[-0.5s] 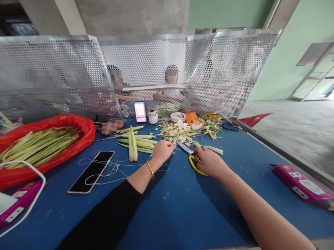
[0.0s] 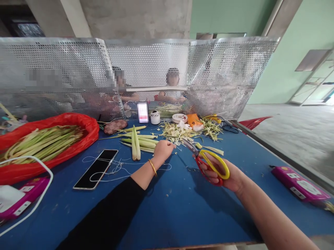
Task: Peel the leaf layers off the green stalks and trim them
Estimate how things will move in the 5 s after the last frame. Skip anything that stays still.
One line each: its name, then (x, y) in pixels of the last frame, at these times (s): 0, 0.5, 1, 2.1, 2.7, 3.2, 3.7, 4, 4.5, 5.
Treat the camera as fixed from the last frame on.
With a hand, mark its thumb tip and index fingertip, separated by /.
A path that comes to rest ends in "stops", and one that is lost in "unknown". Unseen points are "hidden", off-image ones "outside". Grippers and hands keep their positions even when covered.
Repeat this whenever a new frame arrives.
red and yellow scissors: (205, 160) (198, 170) (194, 166) (201, 164) (201, 164) (200, 164) (200, 164) (200, 163) (200, 163) (204, 167)
long tangled white string: (119, 167) (118, 167) (119, 167) (129, 171) (114, 169) (115, 172) (113, 165) (47, 164) (75, 167) (104, 170)
left hand: (174, 146)/(175, 149) (176, 146)/(177, 149) (176, 145)/(177, 149) (123, 174)/(124, 164) (65, 109)/(67, 115) (114, 147)/(110, 148) (107, 142)/(106, 150) (15, 113)/(69, 120) (92, 158)/(96, 155) (178, 174)/(178, 154)
right hand: (202, 157)/(197, 161) (199, 155)/(192, 167) (192, 153)/(186, 163) (202, 164)/(203, 158) (201, 164)/(203, 160) (202, 164)/(203, 160) (202, 164)/(203, 160) (202, 164)/(203, 160) (202, 165)/(203, 159) (194, 170)/(193, 158)

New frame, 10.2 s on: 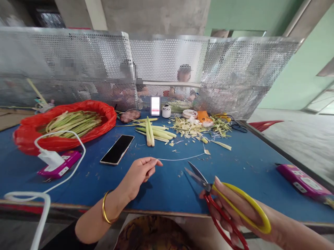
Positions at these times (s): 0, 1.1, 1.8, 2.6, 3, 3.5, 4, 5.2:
red and yellow scissors: (222, 200) (207, 178) (210, 179) (223, 180) (239, 182) (225, 172) (216, 165) (226, 161)
long tangled white string: (185, 159) (198, 155) (198, 155) (192, 155) (198, 143) (201, 143) (214, 137) (214, 137)
short white string piece: hidden (112, 139) (115, 142) (102, 141) stops
short white string piece: hidden hidden hidden hidden hidden hidden (179, 157) (114, 141)
left hand: (159, 158)/(161, 166) (102, 135)/(102, 138) (114, 143)/(114, 144) (185, 157)/(183, 154) (181, 150)/(178, 154) (176, 151)/(172, 154) (170, 153)/(167, 157) (122, 129)/(121, 130)
right hand: (212, 178)/(205, 202) (201, 163)/(193, 173) (203, 165)/(195, 173) (229, 162)/(206, 172) (241, 164)/(221, 174) (217, 151)/(213, 170) (206, 149)/(203, 161) (234, 146)/(214, 154)

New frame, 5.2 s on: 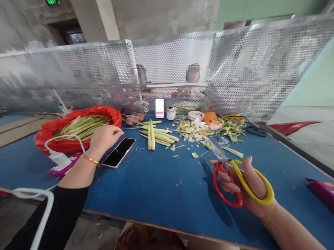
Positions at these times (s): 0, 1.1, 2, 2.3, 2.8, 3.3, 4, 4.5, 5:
red and yellow scissors: (232, 174) (263, 169) (219, 198) (215, 179) (218, 186) (242, 181) (229, 176) (229, 176) (235, 180)
long tangled white string: (219, 142) (219, 144) (189, 155) (184, 156) (181, 155) stops
short white string piece: (116, 144) (110, 149) stops
left hand: (122, 132)/(122, 134) (197, 147)/(197, 150) (164, 172)/(162, 177) (159, 173)/(157, 178) (145, 162)/(145, 168) (148, 161)/(148, 165) (145, 160)/(142, 169) (126, 161)/(126, 166) (119, 169)/(119, 174)
right hand: (242, 155)/(218, 163) (267, 150)/(235, 152) (213, 166)/(200, 191) (214, 154)/(201, 172) (221, 164)/(205, 179) (241, 179)/(246, 174) (186, 152)/(189, 158) (221, 138)/(224, 138) (250, 193)/(246, 173)

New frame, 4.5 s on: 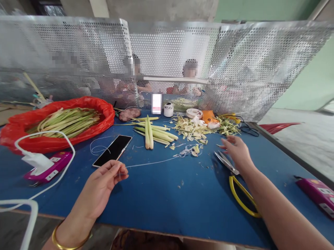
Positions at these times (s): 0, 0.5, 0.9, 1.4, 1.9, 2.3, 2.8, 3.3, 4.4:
red and yellow scissors: (237, 182) (240, 182) (214, 201) (172, 191) (175, 180) (204, 186) (228, 189) (232, 142) (215, 149)
short white string piece: hidden hidden hidden hidden (127, 165) (88, 140) (106, 145) hidden hidden
pale green stalk: (151, 134) (151, 134) (151, 134) (151, 134) (151, 134) (151, 134) (151, 134) (151, 134) (179, 150)
pale green leaf sheath: (147, 134) (147, 134) (147, 134) (147, 134) (147, 134) (147, 134) (147, 134) (147, 134) (172, 146)
left hand: (124, 164)/(123, 169) (116, 173)/(115, 178) (114, 176)/(113, 183) (118, 177)/(117, 186) (115, 176)/(114, 185) (76, 120)/(80, 119) (111, 134)/(110, 135) (135, 131)/(135, 131) (176, 152)/(175, 154)
right hand: (223, 138)/(225, 137) (248, 191)/(243, 172) (228, 185)/(205, 188) (176, 161)/(165, 179) (172, 160)/(166, 172) (203, 167)/(193, 173) (217, 191)/(209, 181) (224, 136)/(222, 138) (176, 157)/(175, 159)

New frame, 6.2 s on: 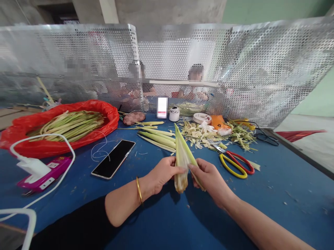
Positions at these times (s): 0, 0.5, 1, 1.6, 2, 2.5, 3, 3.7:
pale green stalk: (190, 160) (191, 159) (190, 165) (193, 181) (198, 181) (218, 174) (246, 172) (212, 163)
pale green leaf sheath: (181, 162) (180, 157) (176, 161) (178, 177) (178, 177) (166, 163) (156, 156) (150, 153)
left hand: (189, 170)/(188, 164) (188, 163)/(185, 172) (186, 159)/(183, 159) (189, 164)/(186, 167) (188, 161)/(185, 166) (175, 150)/(172, 154) (162, 148)/(161, 149) (151, 135)/(150, 138)
right hand: (187, 163)/(193, 172) (188, 163)/(193, 173) (186, 166)/(191, 175) (183, 171)/(185, 175) (188, 167)/(188, 173) (204, 160)/(208, 168) (228, 151)/(238, 162) (205, 154)/(209, 161)

